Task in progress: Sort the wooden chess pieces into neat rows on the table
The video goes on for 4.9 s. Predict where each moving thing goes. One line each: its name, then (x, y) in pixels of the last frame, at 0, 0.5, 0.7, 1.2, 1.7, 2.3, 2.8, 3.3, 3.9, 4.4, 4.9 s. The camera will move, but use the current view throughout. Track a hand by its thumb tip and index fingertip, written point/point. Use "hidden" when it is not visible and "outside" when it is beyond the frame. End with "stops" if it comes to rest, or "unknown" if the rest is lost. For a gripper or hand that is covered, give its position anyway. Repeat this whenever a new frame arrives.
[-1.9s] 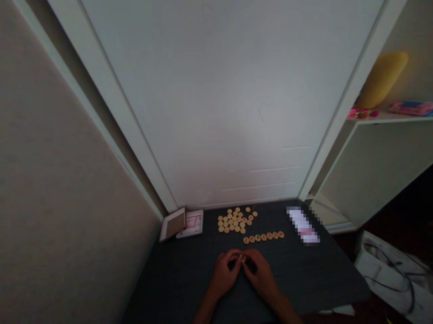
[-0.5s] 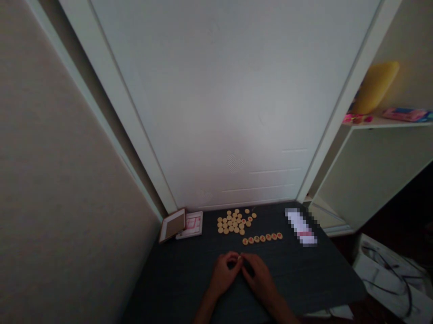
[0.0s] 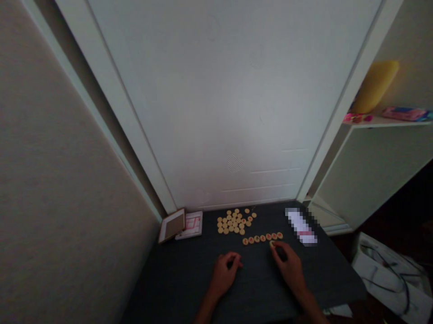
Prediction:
wooden chess piece with dark character: (272, 244) (282, 242) stops
wooden chess piece with red character: (250, 219) (250, 219) (250, 219) (250, 219) (250, 218) (252, 223) (245, 256) stops
left hand: (240, 256)/(242, 262) (240, 257)/(243, 263) (241, 257)/(243, 262) (240, 252)/(243, 258) (253, 220)/(252, 221) (254, 224)/(255, 222) (247, 260)/(248, 255) (246, 259)/(248, 257) (248, 261)/(249, 256) (248, 260)/(250, 255) (246, 256)/(248, 257)
right hand: (273, 250)/(273, 244) (283, 248)/(282, 242) (283, 248)/(282, 242) (284, 247)/(284, 242) (288, 245)/(287, 240) (291, 245)/(289, 241) (248, 260)/(246, 259) (249, 259)/(248, 257) (249, 259)/(248, 259) (249, 259)/(248, 259) (247, 263)/(246, 259)

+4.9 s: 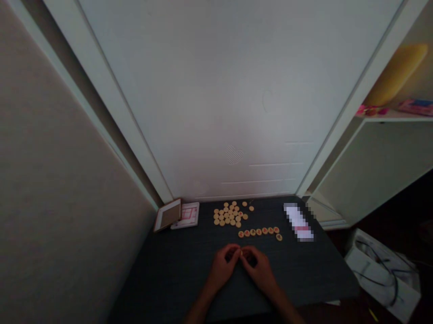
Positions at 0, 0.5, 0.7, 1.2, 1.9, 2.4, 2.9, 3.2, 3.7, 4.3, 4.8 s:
wooden chess piece with red character: (241, 251) (241, 250) (241, 252) (241, 253) (241, 253) (240, 252) (241, 250) (240, 252) (240, 255) (239, 254) (271, 244)
right hand: (241, 256)/(240, 253) (244, 255)/(241, 249) (243, 254)/(241, 250) (245, 252)/(242, 252) (243, 253)/(243, 252) (242, 252)/(243, 251) (243, 254)/(243, 252) (243, 254)/(242, 252) (240, 261)/(238, 254) (240, 262)/(237, 256) (272, 251)/(270, 244)

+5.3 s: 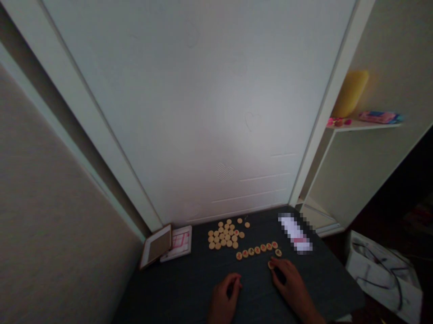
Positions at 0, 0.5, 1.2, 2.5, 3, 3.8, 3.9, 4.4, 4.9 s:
wooden chess piece with red character: (271, 265) (252, 275) (240, 280) (239, 280) (262, 263) (272, 256) (272, 256) (272, 253) (272, 253)
right hand: (274, 272)/(270, 262) (254, 283)/(252, 271) (243, 288)/(237, 278) (242, 288)/(237, 278) (265, 272)/(262, 265) (275, 264)/(272, 256) (276, 264)/(273, 257) (277, 262)/(273, 253) (278, 263)/(273, 252)

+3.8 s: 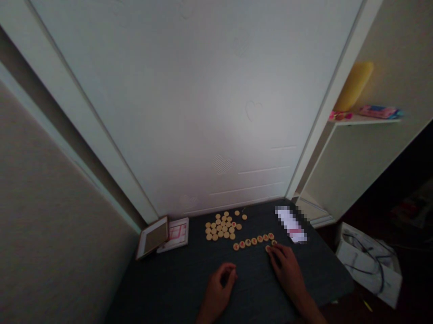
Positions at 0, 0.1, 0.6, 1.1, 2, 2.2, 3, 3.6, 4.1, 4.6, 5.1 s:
wooden chess piece with red character: (234, 224) (234, 224) (234, 224) (234, 224) (236, 220) (235, 219) (236, 260) (243, 265) (244, 265) (244, 267) (243, 269)
left hand: (237, 271)/(237, 269) (237, 271)/(237, 269) (237, 271)/(237, 271) (236, 269)/(238, 274) (234, 224)/(238, 222) (235, 222)/(237, 220) (241, 262)/(238, 257) (245, 267)/(246, 266) (245, 266)/(246, 265) (244, 267)/(244, 266) (245, 269)/(243, 269)
right hand: (271, 255)/(268, 248) (272, 256)/(269, 249) (273, 254)/(269, 246) (274, 254)/(269, 245) (276, 254)/(272, 246) (277, 254)/(273, 247) (258, 266)/(253, 259) (246, 268)/(245, 267) (247, 267)/(245, 266) (246, 274)/(243, 265) (247, 277)/(243, 268)

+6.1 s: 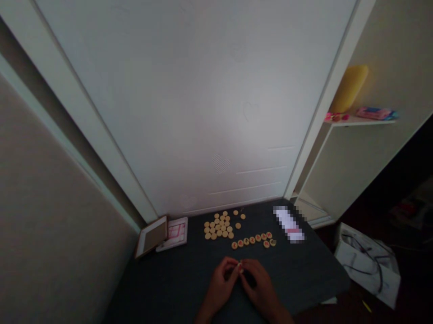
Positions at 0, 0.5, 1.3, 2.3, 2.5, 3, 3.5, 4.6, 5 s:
wooden chess piece with red character: (239, 265) (242, 266) (241, 269) (256, 253) (259, 248) stops
left hand: (242, 267)/(241, 269) (243, 268)/(242, 267) (244, 269)/(242, 272) (241, 268)/(240, 267) (242, 268)/(241, 270) (240, 268)/(240, 271) (239, 267)/(240, 271) (240, 265)/(240, 270) (235, 254)/(236, 259)
right hand: (244, 277)/(239, 268) (246, 275)/(241, 268) (244, 278)/(240, 270) (258, 261)/(254, 254) (261, 254)/(259, 250) (264, 255)/(259, 248) (265, 257)/(261, 248) (264, 257)/(260, 247) (266, 257)/(263, 250)

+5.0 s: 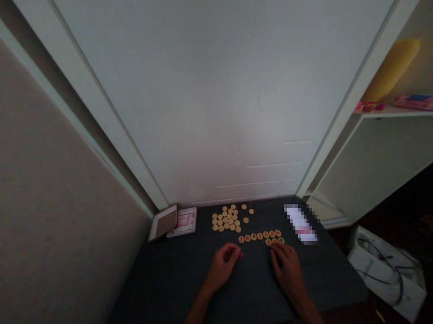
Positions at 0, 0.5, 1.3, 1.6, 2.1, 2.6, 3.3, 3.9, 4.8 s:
round wooden chess piece: (251, 212) (251, 212) (249, 213) (248, 215) (247, 214) (243, 218) (243, 218) (248, 215) (244, 227)
left hand: (241, 249)/(241, 253) (235, 232)/(233, 216) (240, 229)/(237, 210) (242, 229)/(240, 209) (236, 229)/(235, 210) (225, 232)/(221, 212) (238, 229)/(236, 210) (243, 225)/(240, 209) (234, 233)/(235, 226)
right hand: (273, 254)/(270, 246) (273, 251)/(269, 244) (245, 221)/(244, 212) (245, 220)/(243, 216) (250, 217)/(244, 210) (249, 214)/(240, 208) (248, 221)/(244, 216) (247, 219)/(243, 215) (246, 233)/(241, 226)

